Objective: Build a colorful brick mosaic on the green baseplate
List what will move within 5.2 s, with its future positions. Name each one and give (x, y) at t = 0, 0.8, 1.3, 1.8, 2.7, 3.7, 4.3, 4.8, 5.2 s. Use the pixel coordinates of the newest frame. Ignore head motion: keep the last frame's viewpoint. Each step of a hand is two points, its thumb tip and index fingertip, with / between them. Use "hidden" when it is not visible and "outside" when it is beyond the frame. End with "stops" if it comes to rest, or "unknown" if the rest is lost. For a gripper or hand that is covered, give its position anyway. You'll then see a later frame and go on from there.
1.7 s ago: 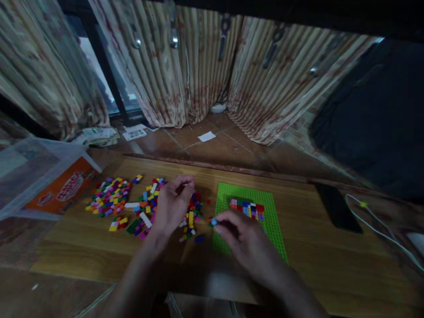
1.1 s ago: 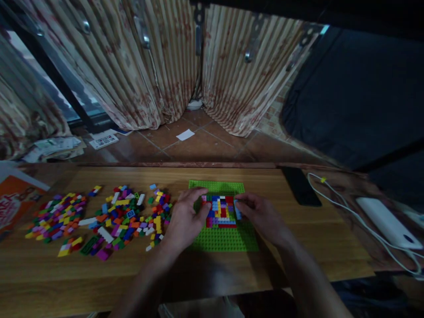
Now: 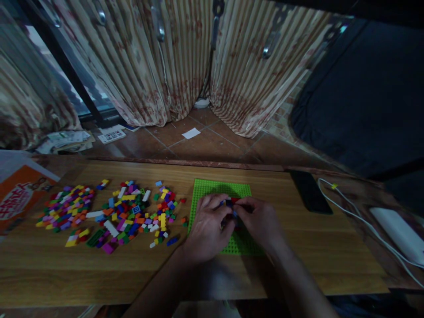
long white brick: (111, 228) (111, 228) (111, 228) (111, 228) (111, 228) (111, 228) (108, 228) (109, 226) (111, 218)
left hand: (230, 221)/(235, 218) (233, 222)/(235, 221) (232, 220)/(235, 220) (231, 222)/(234, 222) (134, 177)/(138, 176) (17, 184)/(27, 183) outside/(8, 187) (37, 183)/(40, 182) unknown
right hand: (237, 206)/(233, 208) (239, 198)/(240, 200) (232, 204)/(233, 202) (232, 204)/(232, 204) (233, 211)/(235, 199) (127, 240)/(124, 239) (113, 235)/(105, 228) (119, 228)/(111, 225) (119, 223)/(114, 218)

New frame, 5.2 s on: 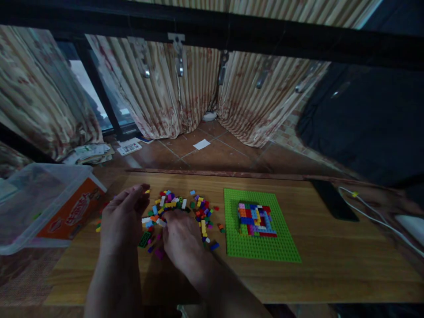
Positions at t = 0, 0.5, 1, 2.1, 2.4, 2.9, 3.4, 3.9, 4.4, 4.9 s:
long white brick: (161, 223) (206, 205) (270, 206) (268, 219) stops
right hand: (169, 227)/(162, 223) (210, 208)/(203, 201) (273, 212)/(267, 210) (267, 215)/(268, 217) (266, 215)/(270, 218) (279, 203)/(279, 210) (267, 206)/(265, 209) (225, 219)/(218, 216) (202, 229)/(199, 226) (209, 228)/(204, 229)

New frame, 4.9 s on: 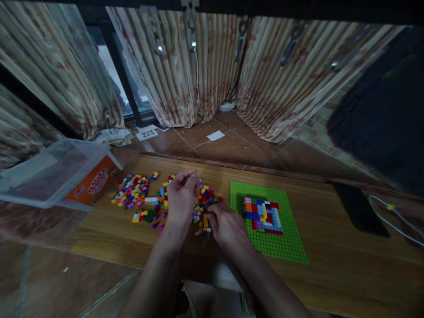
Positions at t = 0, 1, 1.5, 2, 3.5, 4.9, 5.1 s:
long yellow brick: (205, 221) (206, 216) (209, 212) (214, 207) (278, 212) stops
left hand: (199, 175)/(196, 172) (191, 173)/(189, 172) (195, 175)/(194, 173) (206, 178)/(203, 174) (249, 214)/(250, 204) (197, 174)/(194, 171) (198, 177)/(196, 173)
right hand: (210, 215)/(205, 216) (211, 218)/(204, 218) (210, 219)/(202, 218) (220, 208)/(214, 209) (279, 210)/(276, 204) (229, 225)/(225, 223) (220, 239)/(212, 236)

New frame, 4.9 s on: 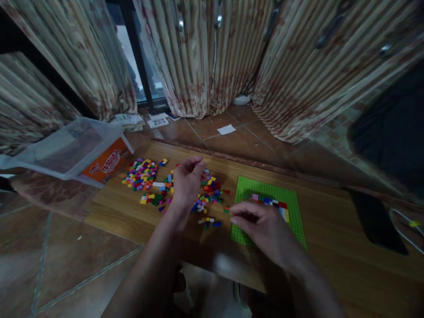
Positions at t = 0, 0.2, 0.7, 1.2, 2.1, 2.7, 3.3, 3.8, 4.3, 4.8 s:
dark blue brick: (217, 224) (217, 225) (228, 221) (294, 225) (287, 223) (288, 222) (288, 226) stops
left hand: (208, 163)/(205, 160) (209, 166)/(207, 162) (222, 169)/(217, 164) (250, 200)/(250, 186) (253, 206)/(257, 194) (253, 206)/(256, 195) (250, 198)/(252, 189) (199, 157)/(198, 156) (181, 156)/(180, 154) (175, 171)/(179, 167)
right hand: (235, 217)/(230, 214) (223, 230)/(216, 225) (234, 225)/(224, 218) (297, 228)/(293, 221) (286, 225)/(288, 221) (287, 229)/(285, 224) (326, 224)/(315, 226) (277, 215)/(274, 211) (222, 196)/(214, 192) (212, 198)/(207, 197)

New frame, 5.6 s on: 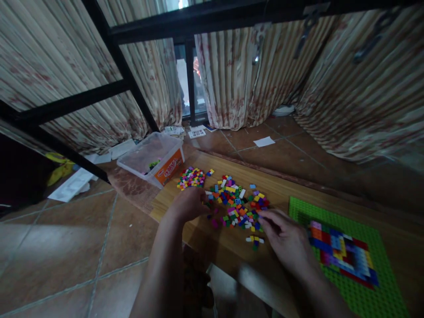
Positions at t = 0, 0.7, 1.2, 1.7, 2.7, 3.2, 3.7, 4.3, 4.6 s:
wide dark green brick: (209, 203) (212, 201) (316, 238) (370, 262) (361, 258) (363, 257) (357, 255) stops
left hand: (207, 209)/(207, 206) (214, 205)/(207, 203) (315, 233)/(311, 230) (366, 257)/(355, 244) (320, 233)/(323, 224) stops
right hand: (263, 220)/(257, 216) (269, 218)/(260, 217) (324, 238)/(315, 227) (370, 276)/(367, 254) (357, 266)/(356, 249) (360, 267)/(361, 248) (371, 251)/(378, 237) (358, 248)/(361, 233) (355, 247)/(360, 234)

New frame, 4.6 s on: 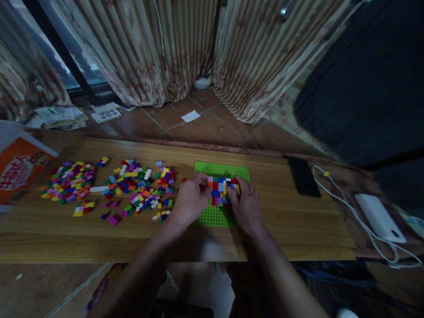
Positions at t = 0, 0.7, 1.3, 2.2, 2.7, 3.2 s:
left hand: (209, 187)/(212, 179) (201, 182)/(204, 175) (200, 184)/(202, 176) (188, 188)/(196, 181) (27, 157)/(44, 147) outside
right hand: (229, 187)/(235, 176) (242, 172)/(242, 166) (242, 158)/(245, 154) (208, 171)/(220, 162) unknown

